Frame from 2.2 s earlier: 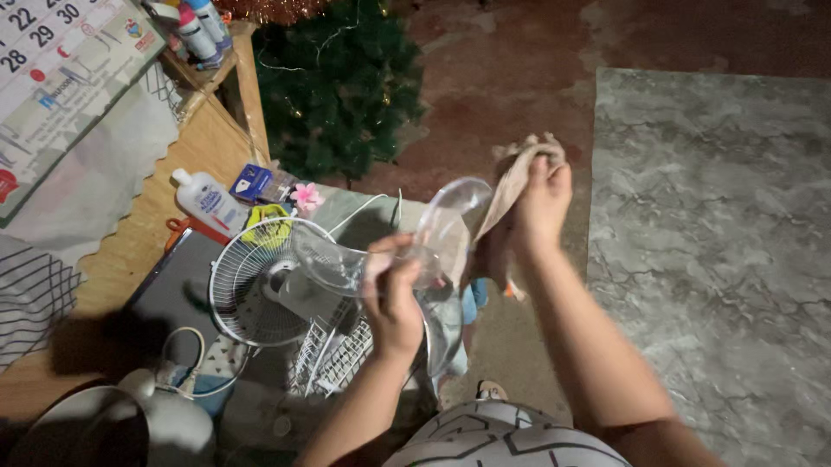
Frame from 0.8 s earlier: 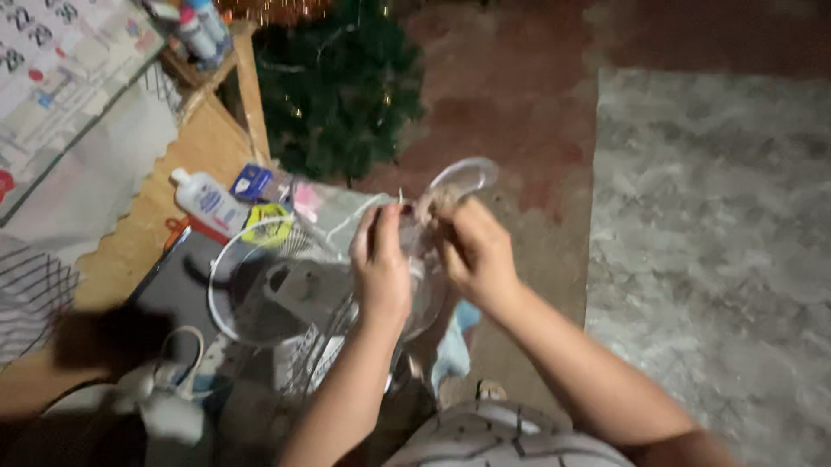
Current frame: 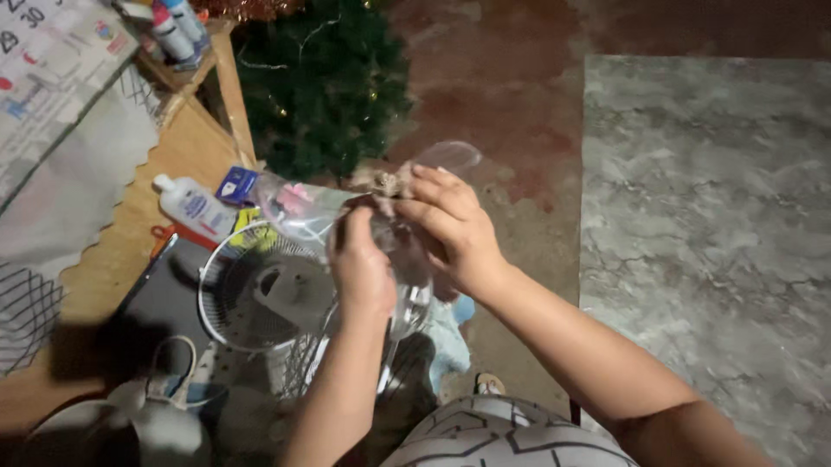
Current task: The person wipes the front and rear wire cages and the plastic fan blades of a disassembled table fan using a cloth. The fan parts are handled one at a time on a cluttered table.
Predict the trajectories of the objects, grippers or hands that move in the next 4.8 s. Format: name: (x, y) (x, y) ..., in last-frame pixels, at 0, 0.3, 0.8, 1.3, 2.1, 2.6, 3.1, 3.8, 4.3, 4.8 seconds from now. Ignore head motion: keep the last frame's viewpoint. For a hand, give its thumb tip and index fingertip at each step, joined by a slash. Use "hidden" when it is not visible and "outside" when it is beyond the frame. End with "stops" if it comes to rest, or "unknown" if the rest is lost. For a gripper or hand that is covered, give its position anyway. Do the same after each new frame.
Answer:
clear plastic fan blade: (393, 231) (390, 234) (392, 239) (404, 235) (441, 253) (411, 225) (402, 230) (411, 249) (387, 226) (391, 229)
beige cleaning cloth: (396, 197) (462, 213) (433, 202) (491, 212) (489, 231) (423, 194) (430, 205) (463, 211) (436, 240) (446, 245)
left hand: (362, 204)/(373, 199) (366, 216)/(380, 211) (367, 218)/(380, 214) (378, 205)/(383, 199) (451, 262)/(441, 226) (374, 196)/(420, 183) (346, 197)/(401, 186) (360, 214)/(422, 227) (342, 203)/(390, 206) (361, 208)/(383, 209)
right hand: (434, 236)/(420, 210) (453, 199)/(451, 179) (431, 226)/(428, 206) (484, 175)/(486, 160) (503, 154)/(483, 161) (436, 251)/(419, 216) (428, 253)/(405, 207) (443, 174)/(435, 173) (431, 213)/(440, 201) (437, 240)/(427, 221)

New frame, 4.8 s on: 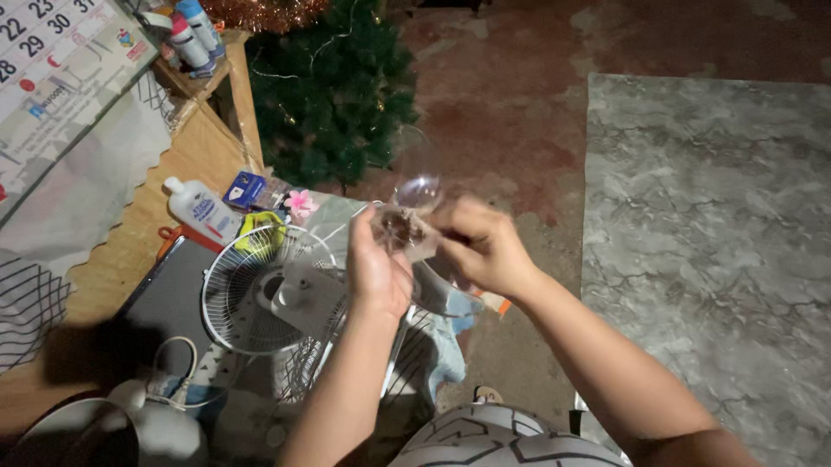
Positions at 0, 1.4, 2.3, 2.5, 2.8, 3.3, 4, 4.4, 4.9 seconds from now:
clear plastic fan blade: (397, 230) (396, 232) (419, 241) (456, 253) (436, 262) (399, 241) (400, 227) (375, 220) (414, 240)
beige cleaning cloth: (452, 246) (420, 289) (470, 254) (498, 225) (471, 217) (431, 236) (419, 306) (437, 323) (503, 237)
left hand: (368, 209)/(390, 209) (377, 215)/(381, 213) (430, 230)/(419, 206) (400, 248)/(418, 214) (408, 223)/(448, 223) (372, 214)/(427, 206) (357, 210)/(399, 196) (326, 209)/(357, 203) (386, 213)/(407, 203)
right hand: (443, 242)/(433, 222) (445, 312)/(429, 294) (475, 241)/(478, 253) (503, 220)/(532, 232) (485, 212)/(499, 221) (427, 269)/(417, 237) (444, 323)/(416, 287) (465, 321)/(442, 301) (540, 217)/(505, 214)

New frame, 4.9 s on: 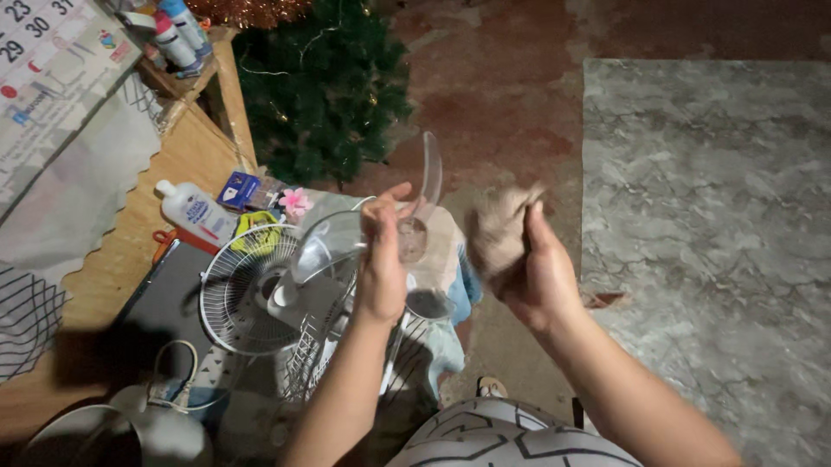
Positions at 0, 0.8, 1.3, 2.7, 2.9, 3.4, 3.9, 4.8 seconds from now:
clear plastic fan blade: (409, 240) (433, 247) (429, 256) (429, 255) (412, 254) (418, 253) (418, 250) (410, 242)
beige cleaning cloth: (500, 233) (500, 314) (476, 288) (498, 234) (517, 208) (464, 315) (476, 277) (464, 311)
left hand: (379, 214)/(402, 202) (418, 224)/(425, 211) (407, 212)/(444, 220) (406, 214)/(424, 233) (386, 214)/(411, 230) (394, 217)/(419, 230) (390, 213)/(415, 226) (376, 223)/(399, 226)
right hand: (537, 213)/(502, 210) (447, 259)/(445, 242) (471, 285)/(442, 252) (484, 244)/(453, 232) (526, 220)/(509, 187) (456, 287)/(430, 268) (445, 276)/(438, 261) (420, 276)/(418, 268)

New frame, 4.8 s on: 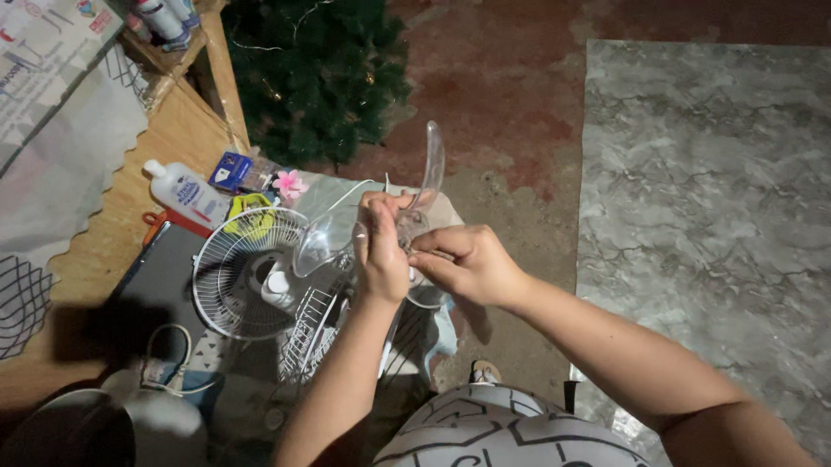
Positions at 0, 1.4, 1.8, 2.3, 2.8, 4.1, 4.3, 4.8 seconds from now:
beige cleaning cloth: (465, 301) (460, 260) (497, 263) (466, 282) (463, 285) (435, 267) (431, 264) (482, 282)
left hand: (375, 210)/(399, 214) (375, 206)/(405, 215) (355, 218)/(400, 212) (334, 240)/(389, 210) (331, 248)/(385, 210) (342, 283)/(383, 230) (345, 267)/(384, 219) (305, 224)/(375, 213)
right hand: (421, 265)/(419, 256) (471, 271)/(423, 251) (486, 251)/(458, 230) (427, 269)/(417, 241) (448, 245)/(444, 228) (417, 287)/(393, 251) (423, 279)/(399, 247) (475, 241)/(466, 237)

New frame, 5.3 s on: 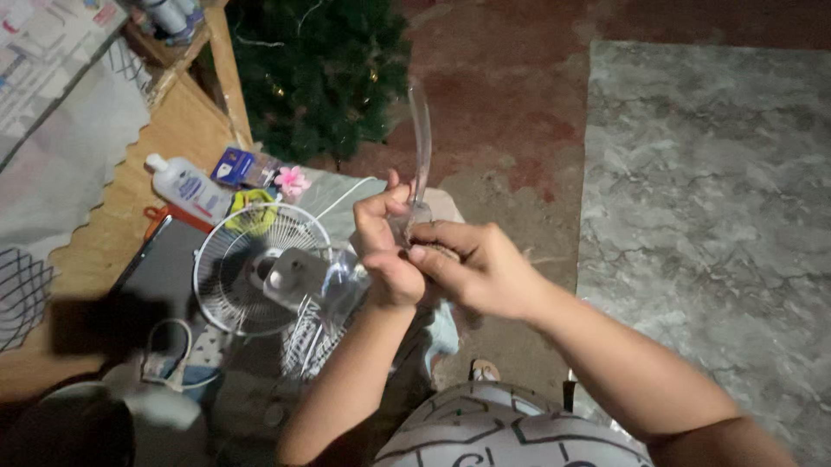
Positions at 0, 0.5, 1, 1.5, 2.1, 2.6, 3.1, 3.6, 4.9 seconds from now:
clear plastic fan blade: (410, 222) (392, 226) (382, 197) (449, 215) (426, 226) (418, 221) (432, 227) (427, 234) (424, 239)
beige cleaning cloth: (452, 279) (462, 281) (522, 235) (493, 206) (521, 232) (500, 241) (457, 253) (447, 255) (486, 285)
left hand: (370, 267)/(398, 204) (312, 205)/(377, 199) (304, 201)/(362, 175) (468, 251)/(437, 182) (415, 216)/(407, 203) (378, 185)/(407, 192) (411, 211)/(421, 208) (395, 203)/(420, 208) (384, 227)/(406, 220)
right hand: (419, 257)/(410, 244) (475, 216)/(470, 214) (543, 173)/(525, 174) (473, 200)/(460, 197) (554, 185)/(527, 187) (516, 220)/(505, 209) (446, 267)/(442, 262) (440, 264)/(441, 257) (477, 263)/(460, 230)

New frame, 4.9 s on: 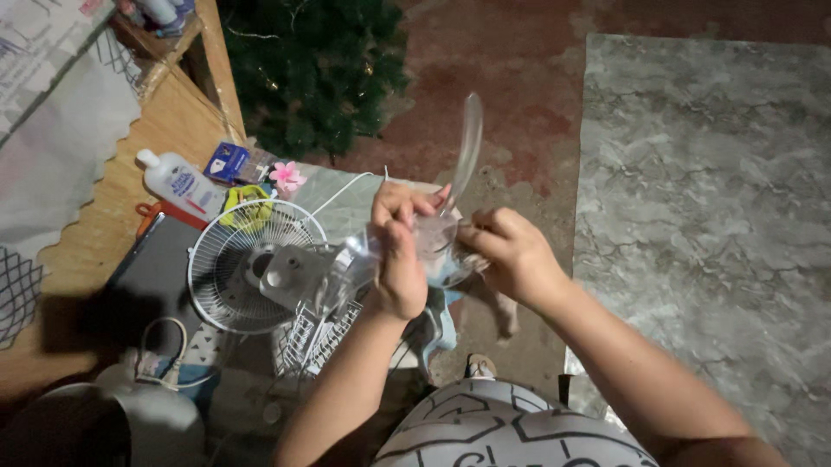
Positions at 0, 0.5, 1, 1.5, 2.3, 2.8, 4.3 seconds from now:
beige cleaning cloth: (491, 285) (459, 273) (471, 278) (485, 269) (471, 286) (455, 263) (484, 267)
left hand: (393, 225)/(414, 218) (412, 228)/(427, 213) (438, 279)/(438, 236) (437, 292)/(439, 226) (429, 290)/(428, 224) (440, 272)/(431, 201) (385, 177)/(434, 187)
right hand: (482, 263)/(466, 229) (460, 286)/(442, 256) (448, 274)/(453, 264) (482, 232)/(480, 229) (476, 255)/(457, 241) (467, 284)/(439, 234) (470, 263)/(451, 242)

